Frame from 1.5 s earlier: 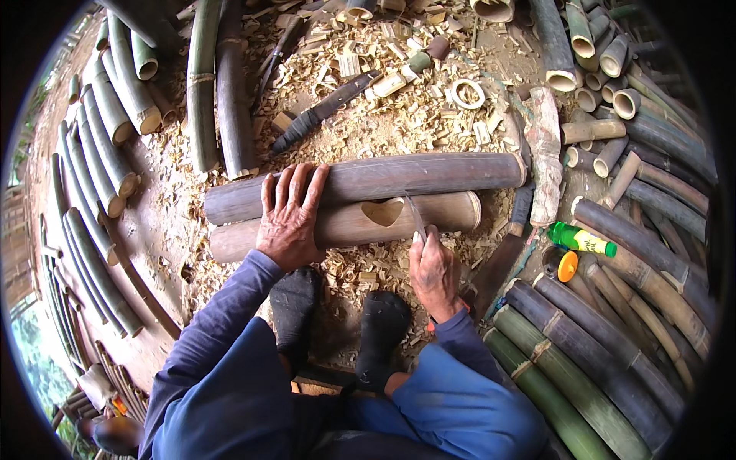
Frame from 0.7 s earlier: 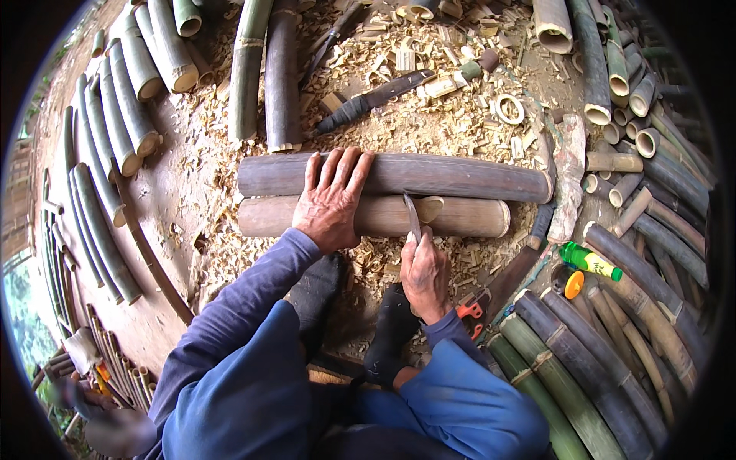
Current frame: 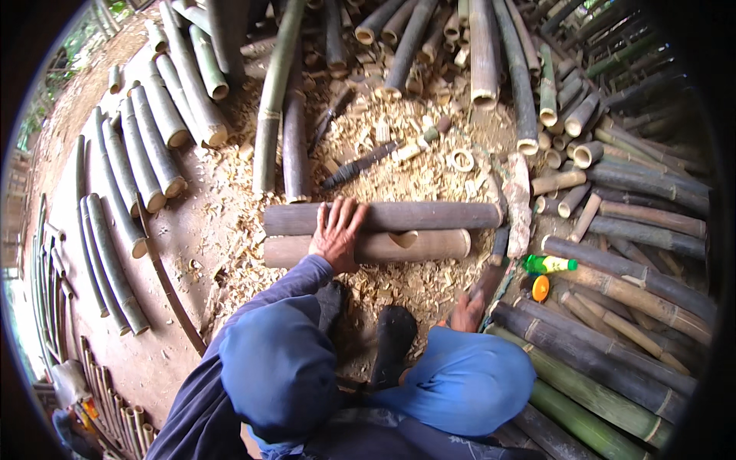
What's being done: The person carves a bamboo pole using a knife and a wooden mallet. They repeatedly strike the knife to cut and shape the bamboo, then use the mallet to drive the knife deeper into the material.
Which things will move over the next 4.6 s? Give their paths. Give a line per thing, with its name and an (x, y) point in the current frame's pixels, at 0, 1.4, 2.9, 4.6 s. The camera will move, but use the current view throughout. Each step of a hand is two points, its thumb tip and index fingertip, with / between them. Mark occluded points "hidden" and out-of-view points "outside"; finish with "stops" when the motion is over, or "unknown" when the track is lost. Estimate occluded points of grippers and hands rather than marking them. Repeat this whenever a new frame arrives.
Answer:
tan bamboo tube with carved hole: (368, 247) (147, 162) (171, 150) (171, 150)
dark purple-brown bamboo tube: (383, 216) (383, 216) (366, 232) (306, 237)
pale wooden block: (519, 205) (519, 205) (488, 213) (401, 239)
machete with dark wrapped handle: (503, 219) (503, 219) (503, 219) (485, 226)
left hand: (353, 263)/(363, 203) (185, 177)/(164, 188) (318, 261)/(317, 228) (329, 254)/(338, 227)
right hand: (465, 289)/(459, 290) (428, 351)/(429, 350) (470, 261)/(495, 246) (465, 269)/(472, 262)

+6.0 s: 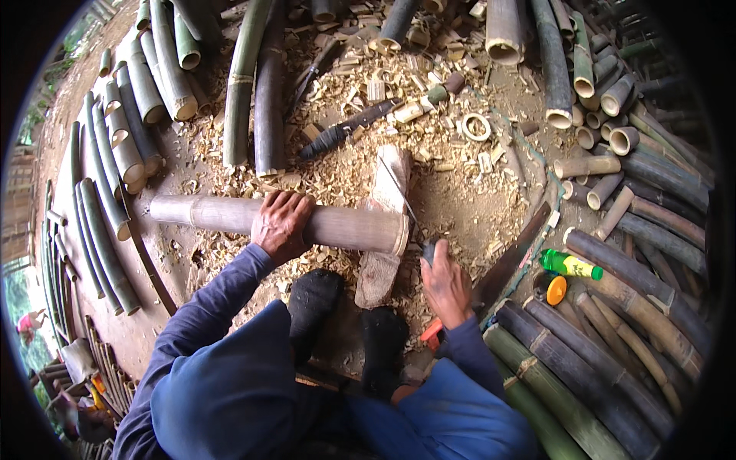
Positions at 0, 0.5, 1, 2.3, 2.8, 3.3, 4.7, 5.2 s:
machete with dark wrapped handle: (409, 210) (406, 207) (429, 215) (404, 208) (407, 210) (397, 202) (419, 215) (415, 213)
left hand: (308, 234)/(311, 202) (305, 232)/(309, 199) (305, 230)/(309, 197) (304, 229)/(308, 199) (294, 239)/(296, 207) (296, 239)/(293, 209) (298, 236)/(294, 199) (273, 237)/(283, 203)

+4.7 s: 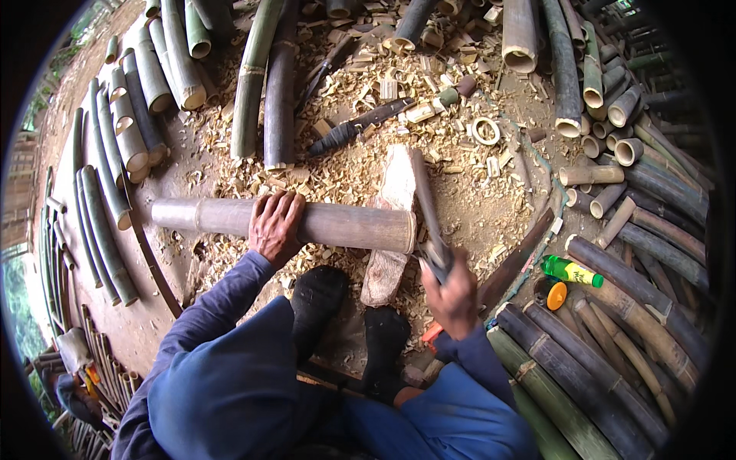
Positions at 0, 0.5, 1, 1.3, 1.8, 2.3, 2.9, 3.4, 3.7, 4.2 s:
machete with dark wrapped handle: (430, 216) (426, 213) (411, 206) (419, 212) (405, 201) (422, 195) (407, 202) (417, 195) (418, 210) (432, 200)
left hand: (303, 232)/(301, 194) (278, 232)/(289, 198) (289, 232)/(298, 196) (291, 229)/(298, 196) (293, 229)/(296, 199) (294, 229)/(295, 200) (299, 229)/(298, 197) (298, 231)/(295, 195) (299, 230)/(297, 192) (289, 239)/(295, 196)

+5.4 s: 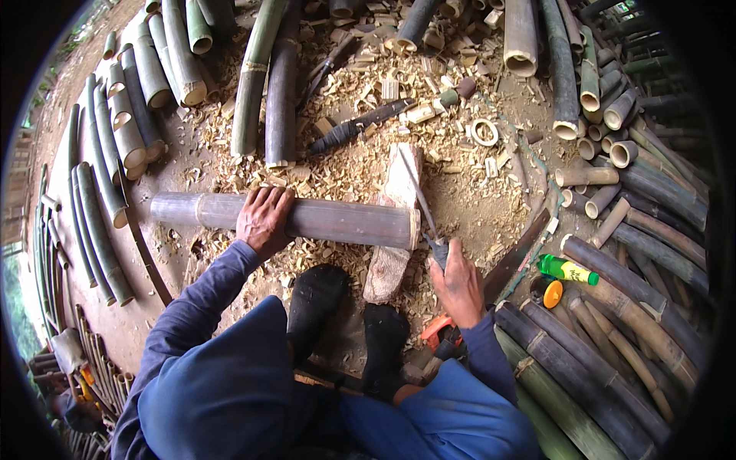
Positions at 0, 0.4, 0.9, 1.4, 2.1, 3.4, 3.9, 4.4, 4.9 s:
machete with dark wrapped handle: (424, 208) (426, 205) (429, 194) (421, 211) (432, 195) (421, 204) (424, 203) (426, 192) (448, 185)

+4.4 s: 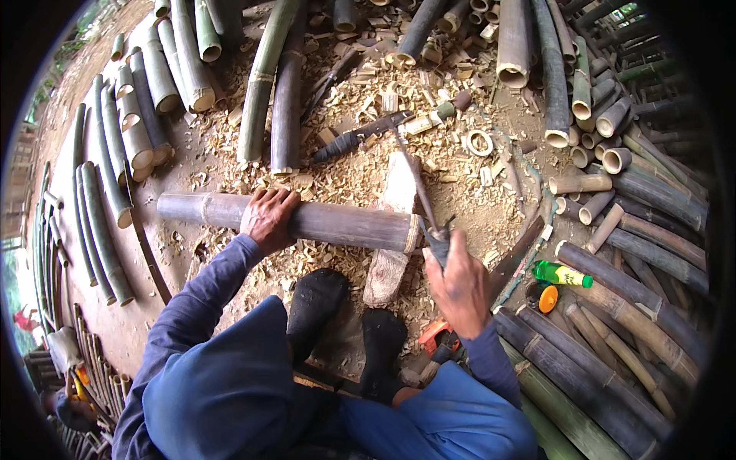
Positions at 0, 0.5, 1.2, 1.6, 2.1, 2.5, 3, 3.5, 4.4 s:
dark purple-brown bamboo tube: (290, 219) (287, 219) (289, 220) (294, 220) (289, 224) (292, 225) (291, 225) (290, 233) (393, 236)
pale wooden block: (393, 228) (393, 228) (393, 228) (393, 228) (393, 228) (393, 228) (393, 228) (393, 228) (409, 184)
machete with dark wrapped handle: (422, 198) (442, 190) (421, 205) (425, 211) (423, 202) (423, 204) (449, 192) (508, 217) (511, 219)
left hand: (292, 229)/(297, 200) (293, 228)/(297, 201) (295, 230)/(295, 197) (294, 237)/(295, 197) (295, 239)/(297, 208) (297, 237)/(297, 206) (295, 243)/(297, 202) (245, 250)/(248, 216) (388, 289)/(378, 255)
right hand: (430, 253)/(447, 237) (433, 258)/(449, 238) (431, 258)/(447, 248) (434, 257)/(449, 248) (428, 258)/(445, 242) (430, 254)/(444, 244) (444, 248)/(457, 245) (491, 248)/(523, 238) (447, 224)/(451, 188)

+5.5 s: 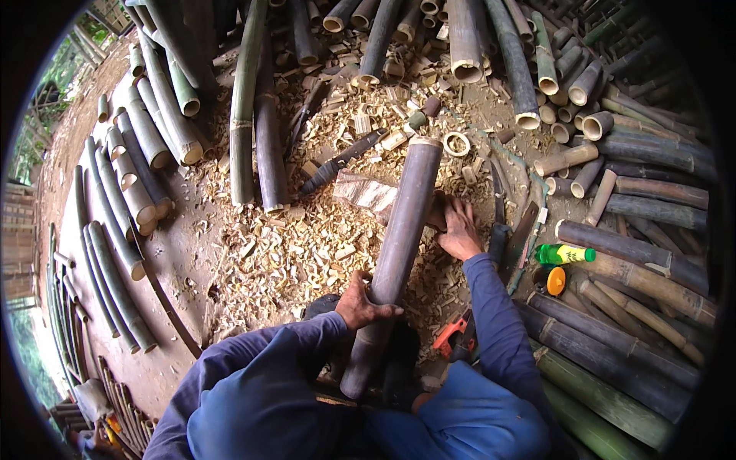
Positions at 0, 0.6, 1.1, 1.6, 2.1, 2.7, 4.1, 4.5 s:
left hand: (398, 309)/(373, 276) (401, 308)/(369, 270) (400, 305)/(370, 271) (397, 317)/(370, 282) (403, 314)/(374, 281) (392, 266)/(380, 249) (277, 242)/(277, 238) (314, 268)/(314, 264)
right hand: (443, 236)/(447, 200) (441, 233)/(446, 196) (441, 232)/(446, 197) (442, 233)/(448, 199) (444, 233)/(450, 199) (445, 226)/(448, 191) (412, 285)/(419, 269) (391, 300)/(389, 285)

